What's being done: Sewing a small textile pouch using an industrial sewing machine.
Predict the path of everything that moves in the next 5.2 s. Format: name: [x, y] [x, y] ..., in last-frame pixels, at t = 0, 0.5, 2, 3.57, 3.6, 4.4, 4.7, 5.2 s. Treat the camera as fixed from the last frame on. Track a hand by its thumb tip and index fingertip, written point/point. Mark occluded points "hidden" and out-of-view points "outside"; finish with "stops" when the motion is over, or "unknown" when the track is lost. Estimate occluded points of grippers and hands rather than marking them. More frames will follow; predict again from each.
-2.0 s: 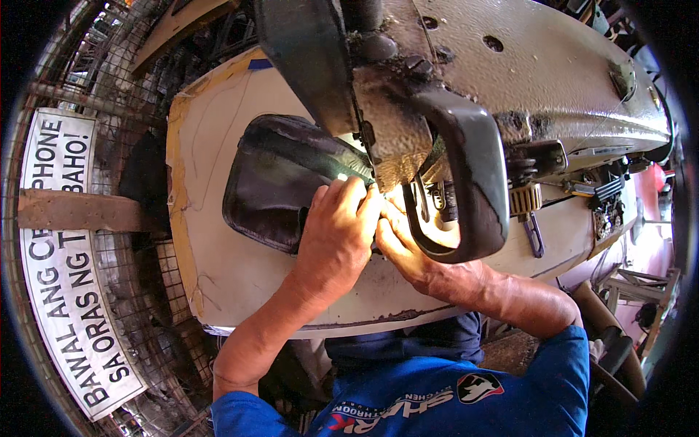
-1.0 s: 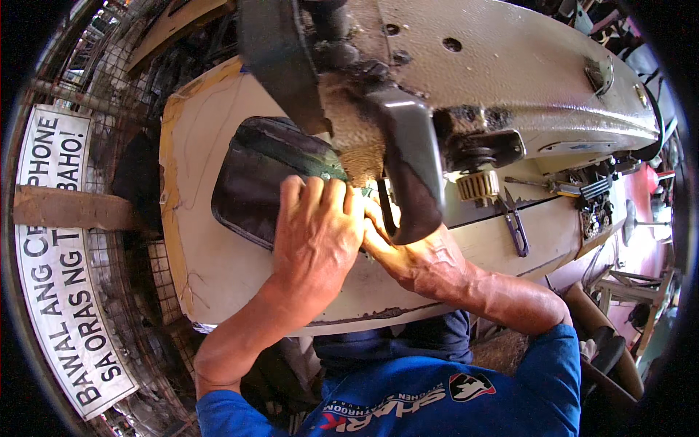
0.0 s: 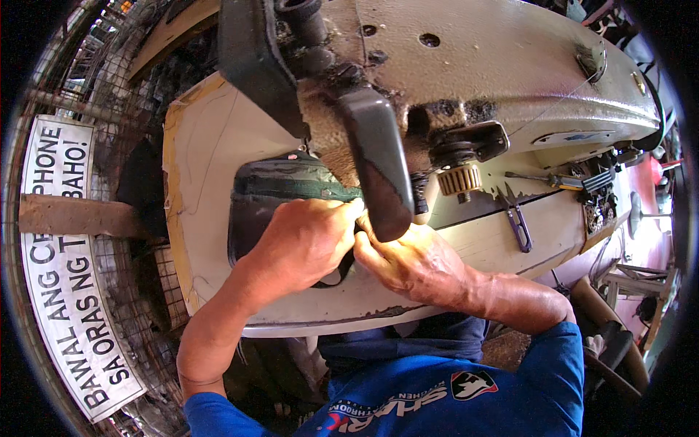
left hand: [354, 236]/[353, 218] [331, 228]/[345, 205] [361, 226]/[364, 195] [358, 224]/[363, 194] [357, 224]/[363, 195] [356, 229]/[363, 202] [360, 236]/[367, 204] [368, 233]/[372, 203]
right hand: [375, 267]/[364, 240] [384, 265]/[370, 238] [383, 249]/[373, 229] [382, 255]/[368, 234] [382, 255]/[368, 234] [381, 265]/[369, 241] [383, 267]/[363, 239] [388, 261]/[372, 239]

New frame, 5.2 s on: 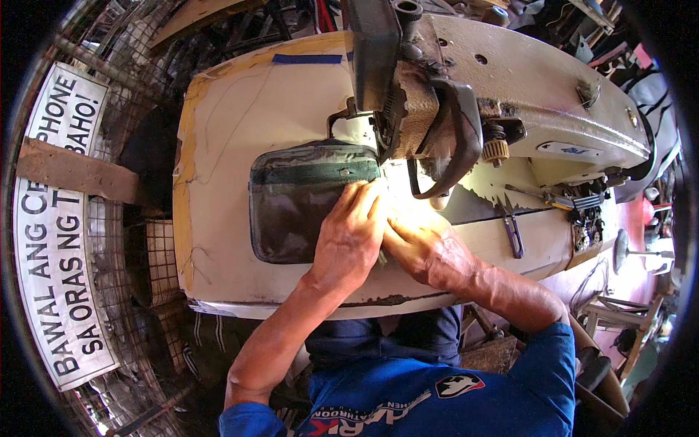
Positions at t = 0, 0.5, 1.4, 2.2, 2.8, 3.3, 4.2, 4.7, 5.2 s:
dark green zippered fabric pouch: [317, 203] [316, 202] [316, 201] [316, 198] [317, 200] [319, 200] [320, 190] [318, 192] [320, 181]
left hand: [378, 225]/[386, 196] [373, 228]/[385, 198] [375, 223]/[390, 192] [357, 215]/[373, 192] [370, 233]/[383, 199] [377, 229]/[385, 193] [360, 230]/[382, 205] [373, 229]/[390, 204] [370, 214]/[392, 195]
right hand: [394, 252]/[382, 229] [395, 257]/[381, 229] [399, 243]/[389, 225] [397, 262]/[380, 239] [405, 271]/[391, 245] [409, 265]/[396, 240] [405, 261]/[392, 232] [410, 259]/[395, 233] [408, 247]/[392, 222]

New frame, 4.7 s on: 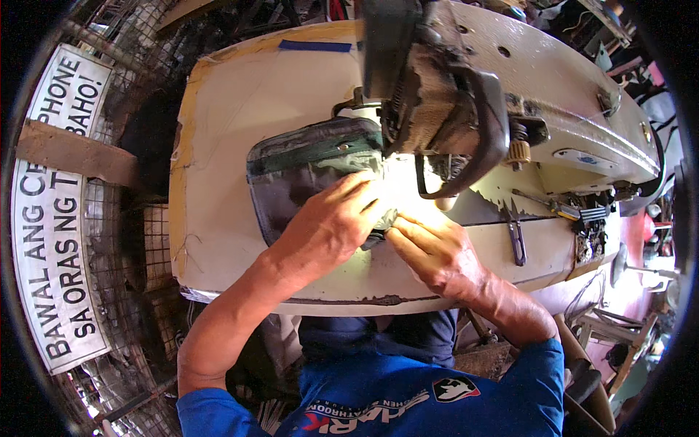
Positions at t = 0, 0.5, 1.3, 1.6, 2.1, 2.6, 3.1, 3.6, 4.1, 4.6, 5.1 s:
dark green zippered fabric pouch: [317, 184] [318, 172] [319, 162] [314, 174] [314, 176] [318, 171] [320, 161] stops
left hand: [371, 225]/[391, 200] [369, 210]/[393, 191] [365, 190]/[379, 178] [360, 205]/[381, 188] [359, 205]/[380, 193] [367, 213]/[383, 200] [362, 201]/[376, 187] [367, 182]/[374, 170] [368, 193]/[370, 183] stops
right hand: [408, 258]/[394, 231] [406, 245]/[392, 219] [395, 227]/[385, 208] [399, 256]/[385, 226] [398, 257]/[382, 225] [405, 254]/[388, 224] [404, 241]/[387, 208] [397, 229]/[384, 208] [389, 227]/[386, 216] [390, 217]/[387, 202] [388, 220]/[398, 209]

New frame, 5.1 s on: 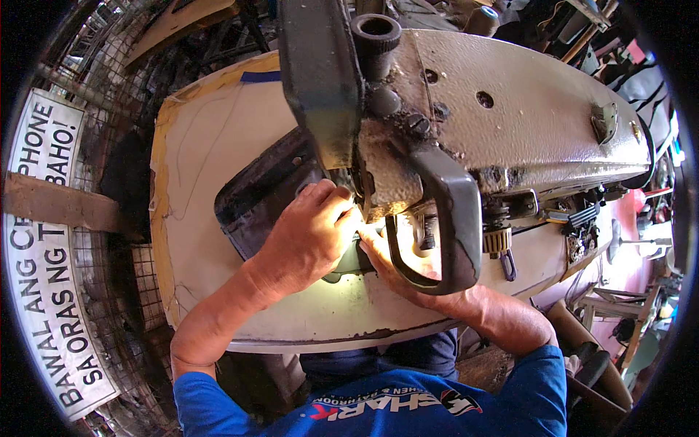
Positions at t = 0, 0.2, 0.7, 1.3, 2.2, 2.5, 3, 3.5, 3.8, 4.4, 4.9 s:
dark green zippered fabric pouch: [295, 205] [295, 206] [292, 206] [293, 206] [297, 210] [296, 212] [297, 210] [298, 212] [296, 212] [285, 232] [293, 236]
left hand: [344, 234]/[351, 224] [345, 234]/[351, 224] [349, 235]/[352, 222] [348, 240]/[352, 221] [347, 231]/[352, 222] [344, 239]/[353, 223] [348, 238]/[355, 213] [348, 238]/[349, 215] [348, 240]/[351, 212] [320, 309]/[321, 291] [304, 311]/[312, 284]
right hand: [370, 254]/[380, 240] [369, 250]/[386, 225] [366, 244]/[374, 237] [368, 243]/[376, 237] [376, 245]/[377, 235] [382, 245]/[372, 226] [377, 246]/[377, 235] [379, 247]/[395, 245] [380, 247]/[393, 245] [377, 256]/[363, 229] [367, 278]/[348, 252]

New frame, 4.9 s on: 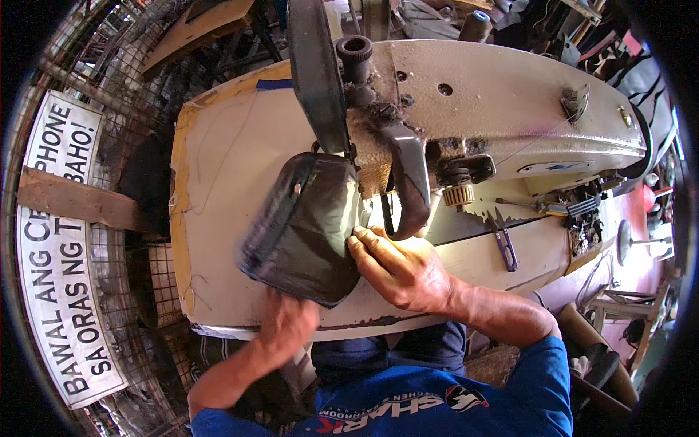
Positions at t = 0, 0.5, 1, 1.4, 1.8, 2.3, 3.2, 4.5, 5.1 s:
dark green zippered fabric pouch: [306, 229] [309, 234] [312, 236] [310, 241] [303, 243] [299, 241] [304, 245] [311, 236] [320, 246]
left hand: [315, 302]/[323, 275] [329, 247]/[337, 211] [335, 241]/[343, 199] [318, 244]/[330, 204] [326, 244]/[336, 206] [315, 252]/[322, 216] [313, 277]/[315, 245] [345, 236]/[354, 219] [346, 243]/[360, 226]
right hand: [374, 267]/[355, 241] [377, 282]/[361, 251] [381, 275]/[364, 245] [374, 279]/[362, 252] [369, 281]/[357, 258] [367, 284]/[355, 259] [372, 292]/[362, 263] [368, 290]/[360, 258] [386, 285]/[374, 257]

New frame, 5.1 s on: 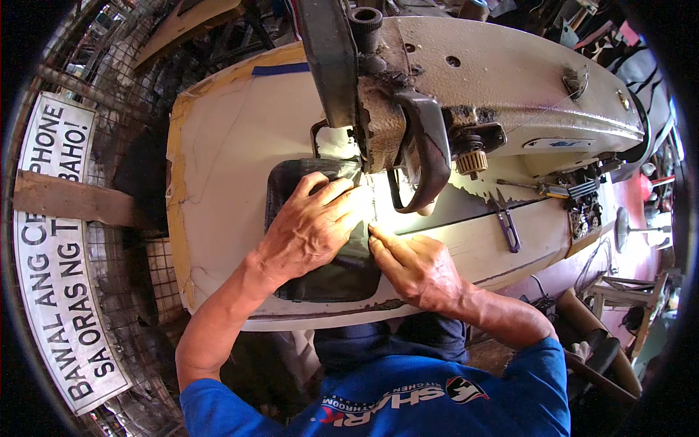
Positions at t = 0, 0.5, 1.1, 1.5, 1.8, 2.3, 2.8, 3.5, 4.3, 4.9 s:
dark green zippered fabric pouch: [322, 231] [324, 231] [322, 229] [324, 225] [321, 219] [322, 218] [322, 213] [322, 206] [321, 205] [320, 196]
left hand: [348, 227]/[362, 209] [351, 222]/[364, 201] [356, 231]/[371, 204] [357, 222]/[373, 194] [350, 217]/[364, 189] [373, 276]/[365, 229] [368, 275]/[372, 220] [356, 262]/[365, 230] [356, 260]/[362, 231] [353, 253]/[364, 218]
right hand: [390, 269]/[377, 240] [394, 269]/[380, 234] [393, 267]/[381, 234] [394, 262]/[383, 227] [390, 258]/[378, 223] [384, 251]/[373, 221] [388, 246]/[379, 219] [399, 241]/[383, 216] stops

